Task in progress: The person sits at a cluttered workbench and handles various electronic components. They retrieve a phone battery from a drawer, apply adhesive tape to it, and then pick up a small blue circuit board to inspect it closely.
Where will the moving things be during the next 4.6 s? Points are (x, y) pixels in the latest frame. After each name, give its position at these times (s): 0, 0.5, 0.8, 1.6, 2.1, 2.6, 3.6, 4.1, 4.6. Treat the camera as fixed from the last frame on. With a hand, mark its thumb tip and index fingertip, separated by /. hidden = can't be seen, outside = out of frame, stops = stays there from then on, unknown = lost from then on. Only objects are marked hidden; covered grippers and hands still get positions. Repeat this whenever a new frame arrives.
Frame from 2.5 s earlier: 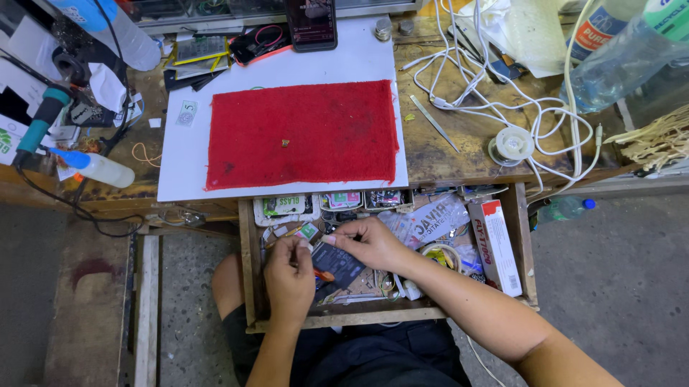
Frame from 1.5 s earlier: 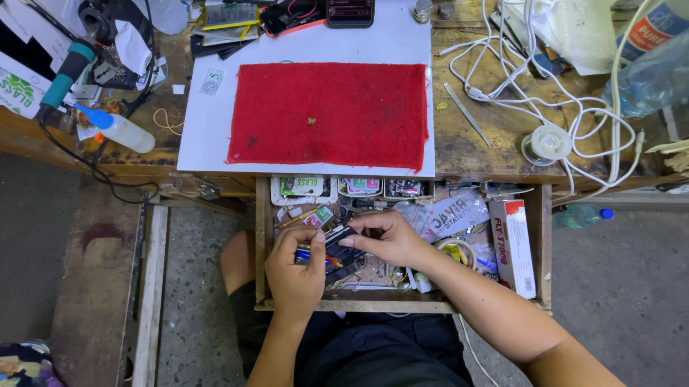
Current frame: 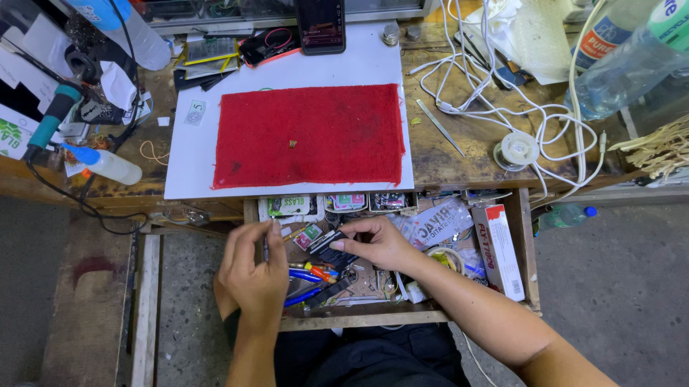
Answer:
black phone battery: (333, 249) (333, 247) (332, 249) (334, 247) (342, 253) (345, 262) (346, 265) (348, 266) (346, 252)
left hand: (273, 230)/(266, 225) (270, 201)/(263, 195) (272, 205)/(266, 195) (275, 238)/(272, 237) (301, 249)/(298, 241) (323, 254)/(321, 246) (320, 254)/(317, 248) (329, 259)/(321, 253) (313, 249)/(317, 249)
right hand: (338, 248)/(335, 242) (338, 246)/(336, 239) (338, 246)/(337, 239) (337, 245)/(335, 236) (340, 245)/(333, 237) (339, 252)/(333, 247) (343, 252)/(333, 245) (345, 251)/(336, 246) (337, 275)/(334, 238)

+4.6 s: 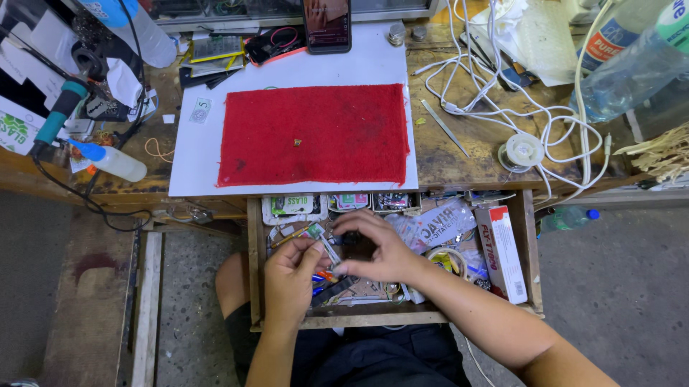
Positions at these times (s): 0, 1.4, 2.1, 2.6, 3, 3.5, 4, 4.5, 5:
black phone battery: (351, 248) (320, 229) (318, 237) (317, 238) (323, 235) (332, 245) (340, 261) (349, 246) (353, 237)
small whitish tape scrap: hidden hidden hidden (339, 250) (343, 245) (316, 251) (305, 250) (252, 249) hidden
left hand: (318, 245)/(322, 245) (338, 254)/(334, 252) (337, 253)/(334, 251) (337, 252)/(335, 252) (338, 251)/(339, 250) (304, 256)/(308, 253) (296, 254)/(297, 248) (244, 254)/(249, 251) (338, 307)/(338, 300)
right hand: (342, 271)/(339, 235) (344, 238)/(341, 233) (340, 247)/(340, 237) (340, 238)/(340, 238) (342, 231)/(346, 234) (341, 254)/(333, 217) (341, 249)/(342, 240) (347, 236)/(353, 228) (351, 225)/(360, 218)

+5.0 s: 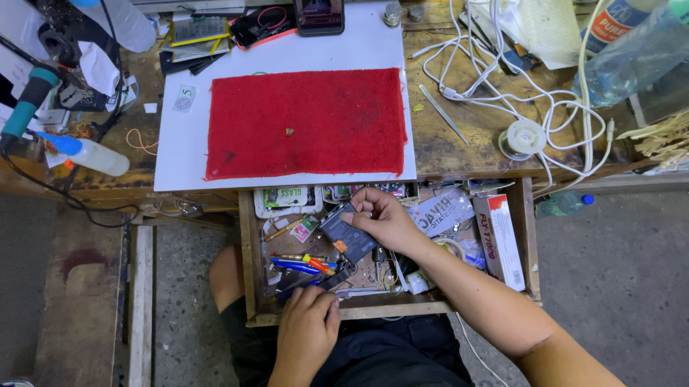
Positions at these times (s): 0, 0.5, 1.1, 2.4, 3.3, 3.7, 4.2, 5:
black phone battery: (349, 233) (346, 252) (348, 263) (359, 144) (351, 142) stops
left hand: (335, 305)/(334, 299) (306, 253)/(299, 247) (319, 260)/(327, 260) (339, 137)/(331, 128) (333, 136)/(326, 126) stops
right hand: (346, 222)/(355, 214) (342, 243)/(343, 234) (342, 255)/(339, 243) (375, 130)/(371, 125) stops

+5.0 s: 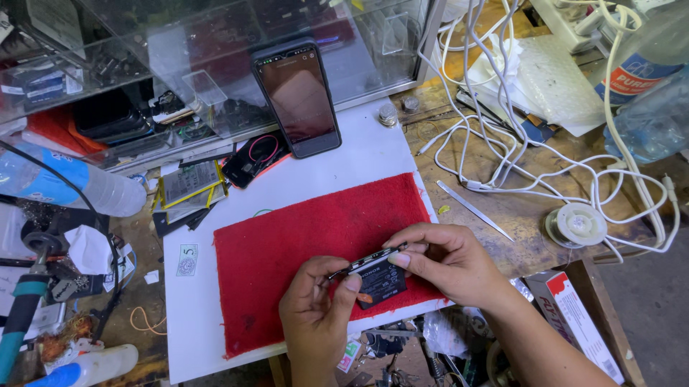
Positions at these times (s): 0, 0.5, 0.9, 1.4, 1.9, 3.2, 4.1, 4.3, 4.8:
left hand: (354, 278)/(345, 263) (357, 279)/(349, 262) (358, 279)/(348, 262) (358, 277)/(349, 262) (356, 279)/(347, 264) (354, 278)/(334, 250) (357, 274)/(336, 247) (351, 272)/(330, 244) (344, 272)/(328, 245)
right hand: (402, 260)/(389, 248) (403, 257)/(391, 244) (403, 259)/(392, 246) (400, 258)/(389, 247) (399, 258)/(388, 246) (398, 257)/(387, 244) (402, 253)/(391, 235) (396, 254)/(386, 234) (558, 287)/(557, 264)

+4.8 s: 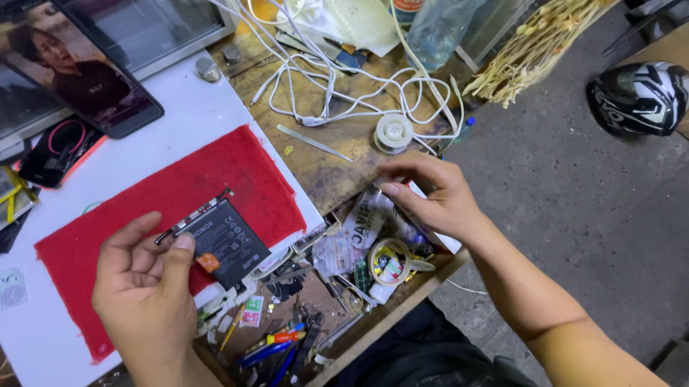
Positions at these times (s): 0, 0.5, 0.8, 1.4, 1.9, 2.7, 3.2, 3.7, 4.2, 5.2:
black phone battery: (224, 242) (213, 263) stops
white adhesive tape roll: (390, 261) (390, 275) (400, 283) outside outside outside outside outside outside outside
left hand: (182, 242)/(153, 219) (171, 299)/(134, 301) (274, 374)/(271, 386) outside outside outside outside outside outside (308, 355)/(287, 338)
right hand: (390, 190)/(386, 170) (396, 272)/(396, 261) (393, 298)/(394, 282) outside outside outside outside outside outside outside

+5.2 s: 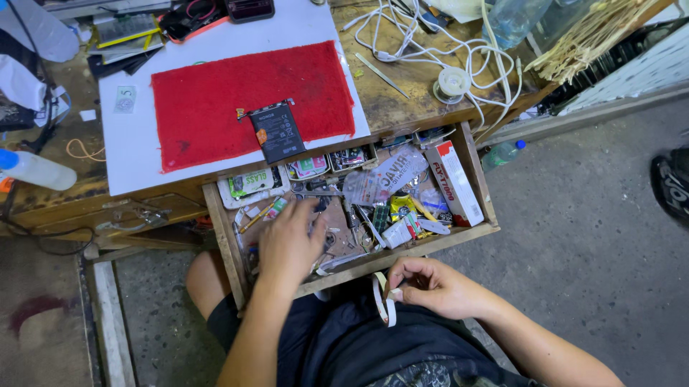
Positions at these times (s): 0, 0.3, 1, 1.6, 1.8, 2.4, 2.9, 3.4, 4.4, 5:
white adhesive tape roll: (384, 299) (384, 297) (398, 280) (403, 277) (404, 271) (408, 273) (410, 277) (411, 278) (393, 293) (387, 299)
metal scissors: (319, 191) (319, 191) (316, 205) (313, 211) (310, 216) (344, 264) (357, 284) (361, 285) (348, 277) (356, 272)
left hand: (326, 218)/(313, 203) (300, 209)/(303, 197) (295, 223)/(295, 215) (294, 222)/(299, 210) (290, 229)/(293, 225) (325, 287)/(325, 261) (336, 311)/(339, 279) (342, 310)/(343, 283) (376, 285)/(360, 273) (366, 282)/(355, 268)
right hand: (396, 296)/(394, 293) (401, 297)/(397, 292) (419, 282)/(420, 279) (423, 275)/(423, 271) (425, 268)/(424, 264) (423, 251)/(420, 251) (420, 257)/(416, 256) (413, 257)/(409, 256) (408, 271)/(403, 271) (400, 275)/(396, 274)

